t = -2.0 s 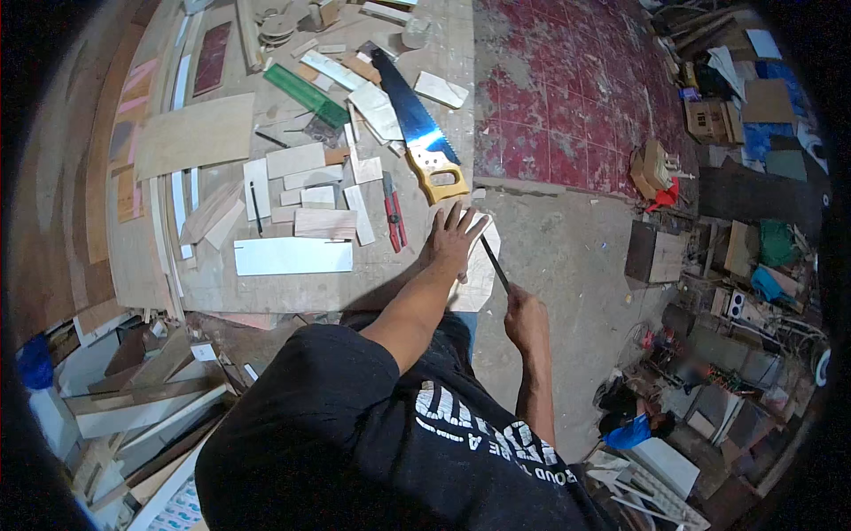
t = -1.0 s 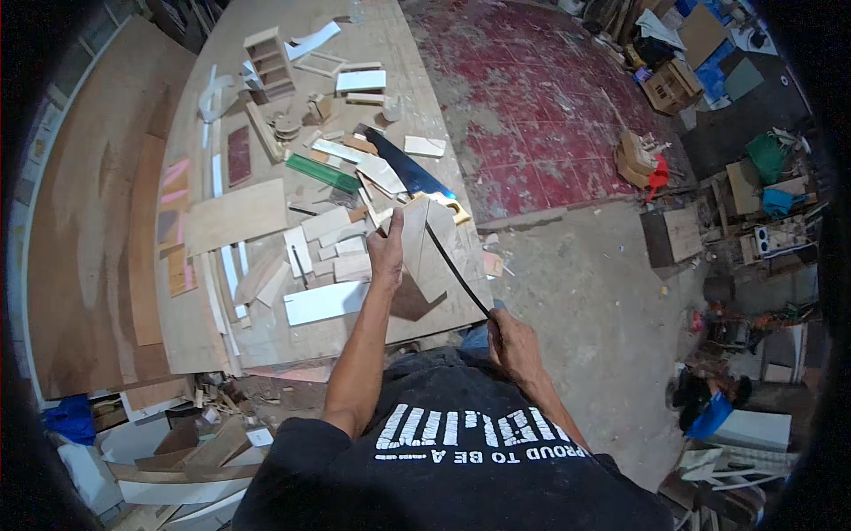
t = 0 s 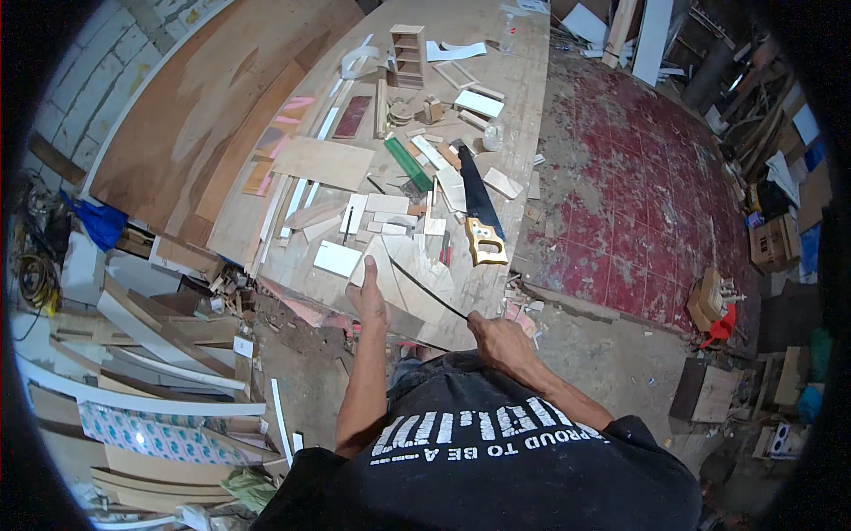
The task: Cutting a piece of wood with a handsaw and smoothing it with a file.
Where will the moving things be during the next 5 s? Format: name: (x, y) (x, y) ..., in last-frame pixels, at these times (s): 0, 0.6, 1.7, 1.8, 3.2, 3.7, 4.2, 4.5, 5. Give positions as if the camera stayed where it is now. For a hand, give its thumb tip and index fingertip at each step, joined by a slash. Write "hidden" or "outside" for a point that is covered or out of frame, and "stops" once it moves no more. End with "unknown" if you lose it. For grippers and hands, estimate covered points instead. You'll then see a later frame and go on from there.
angular plywood board with one white face: (410, 276) (416, 281) (410, 373) (407, 373) (424, 313) (442, 294) (426, 299) (413, 315) (408, 305)
long dark metal file: (436, 297) (439, 297) (499, 307) (497, 308) (453, 291) (454, 278) (484, 263) (494, 294) (480, 289)
left hand: (372, 257)/(366, 260) (371, 268)/(370, 270) (434, 349)/(437, 330) (432, 343)/(434, 324) (393, 308)/(424, 297) (425, 286)/(445, 286) (417, 292)/(417, 284) (392, 305)/(395, 300) (414, 338)/(424, 313)
right hand: (475, 333)/(476, 328) (481, 329)/(479, 322) (546, 298)/(546, 284) (544, 300)/(543, 285) (470, 302)/(479, 315) (471, 292)/(477, 301) (490, 280)/(490, 289) (485, 301)/(486, 305) (465, 292)/(461, 295)

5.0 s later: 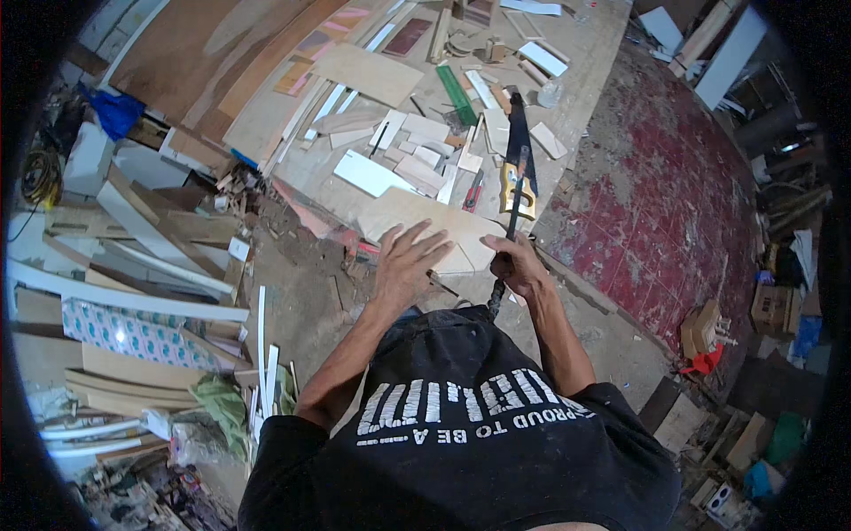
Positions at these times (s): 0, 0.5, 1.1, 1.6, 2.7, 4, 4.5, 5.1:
angular plywood board with one white face: (432, 231) (441, 197) (435, 213) (431, 208) (403, 234) (509, 249) (517, 238) (517, 238)
long dark metal file: (511, 235) (485, 252) (500, 295) (500, 263) (470, 229) stops
handsaw with yellow handle: (519, 159) (519, 159) (519, 159) (519, 159) (518, 153) (606, 339) (559, 324) (540, 286)
left hand: (429, 268)/(447, 244) (409, 196)/(407, 177) (413, 180)/(425, 179) (403, 172)/(416, 175) (361, 218)/(372, 211) (511, 216)/(504, 213) (492, 228)/(493, 216) (505, 240)/(509, 218)
right hand: (494, 234)/(489, 236) (483, 254)/(498, 227) (517, 292)/(509, 289) (497, 268)/(500, 264) (505, 225)/(508, 200) (579, 366)/(590, 361) (541, 352)/(553, 347) (523, 314)/(538, 314)

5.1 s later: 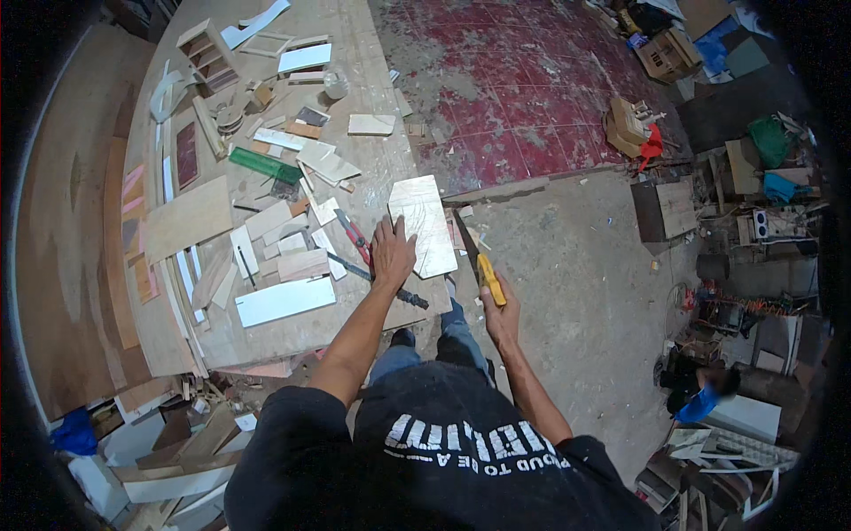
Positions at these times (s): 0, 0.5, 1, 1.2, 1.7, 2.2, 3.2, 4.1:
angular plywood board with one white face: (423, 226) (439, 234) (432, 234) (433, 232) stops
handsaw with yellow handle: (479, 260) (481, 266) (458, 243) (446, 243) (455, 265) (445, 285) (441, 273) (456, 262)
left hand: (415, 240)/(401, 220) (431, 229)/(419, 206) (422, 215)/(415, 196) (421, 215)/(413, 197) (423, 214)/(414, 193) stops
right hand: (487, 289)/(498, 274) (483, 313)/(497, 296) (464, 290)/(469, 272) (454, 297)/(460, 279) (454, 318)/(461, 302) (446, 339)/(452, 324) (445, 328)/(452, 312) (461, 313)/(467, 299)

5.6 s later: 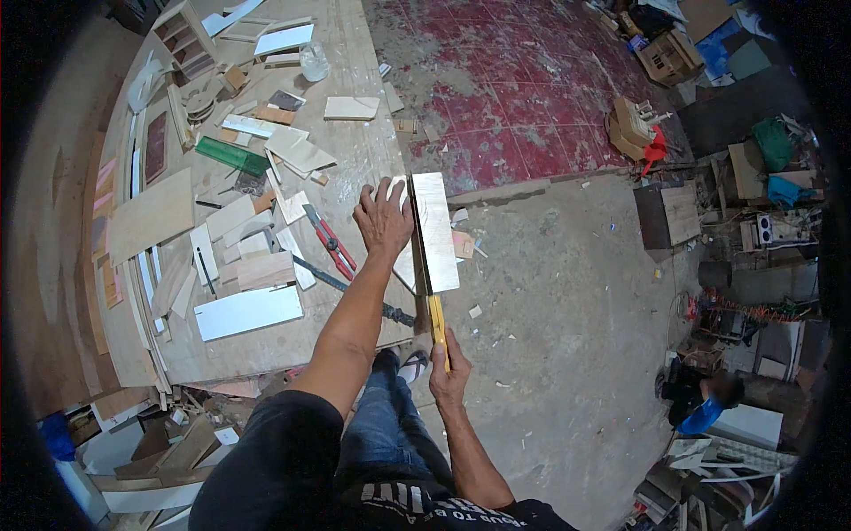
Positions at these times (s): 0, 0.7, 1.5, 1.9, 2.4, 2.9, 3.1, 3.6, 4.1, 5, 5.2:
handsaw with yellow handle: (428, 275) (423, 255) (429, 251) (425, 249) (426, 256) (424, 239) (425, 229) (425, 253) (424, 222) (419, 239) (430, 204)
right hand: (437, 340)/(447, 320) (431, 315)/(441, 294) (440, 315)/(446, 299) (437, 313)/(443, 295) (438, 315)/(444, 296) (442, 304)/(447, 286) (441, 294)/(447, 275) (441, 312)/(449, 290) (437, 284)/(444, 264) (425, 303)/(440, 277) (431, 263)/(440, 244)

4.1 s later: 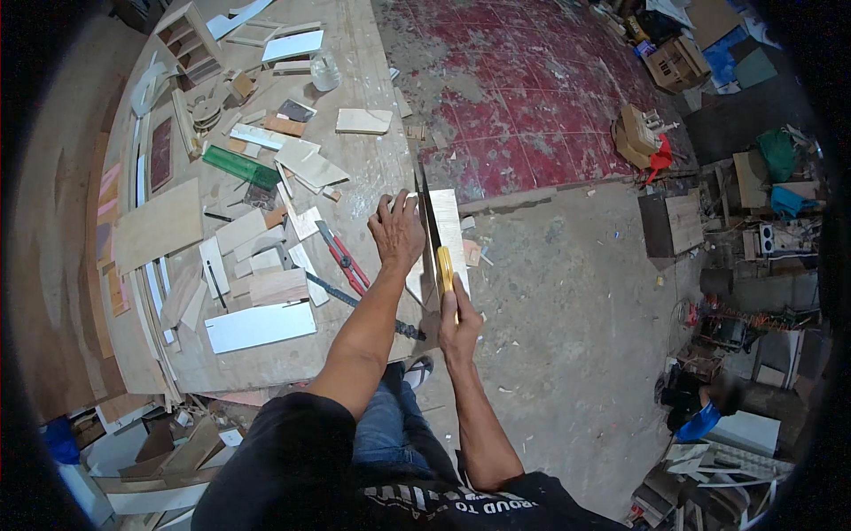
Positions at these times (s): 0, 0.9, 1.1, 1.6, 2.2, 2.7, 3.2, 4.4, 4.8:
handsaw with yellow handle: (437, 242) (434, 260) (444, 226) (432, 245) (444, 217) (432, 237) (438, 244) (441, 198) (427, 215)
right hand: (450, 303)/(457, 283) (439, 323)/(453, 298) (445, 284)/(453, 265) (443, 306)/(451, 285) (446, 275)/(454, 255) (442, 293)/(449, 273) (442, 289)/(449, 271) (432, 247)/(438, 229) (436, 273)/(440, 255)

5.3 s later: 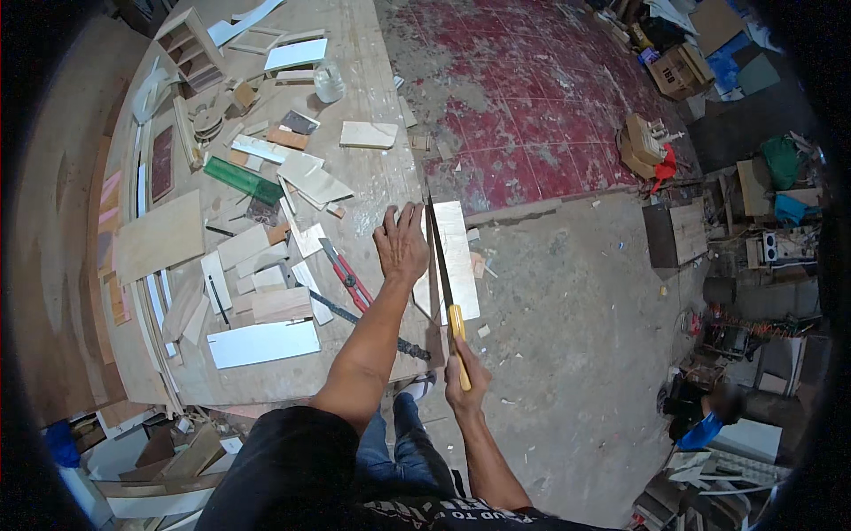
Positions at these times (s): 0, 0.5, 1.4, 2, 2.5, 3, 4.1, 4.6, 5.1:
handsaw with yellow handle: (448, 285) (452, 230) (445, 271) (450, 247) (447, 239) (452, 277) (454, 258) (456, 228) (443, 235)
right hand: (450, 338)/(455, 319) (454, 298)/(457, 277) (448, 332)/(454, 313) (455, 301)/(457, 283) (445, 303)/(450, 285) (455, 331)/(463, 308) (462, 296)/(467, 276) (455, 270)/(464, 251) (448, 296)/(455, 270)

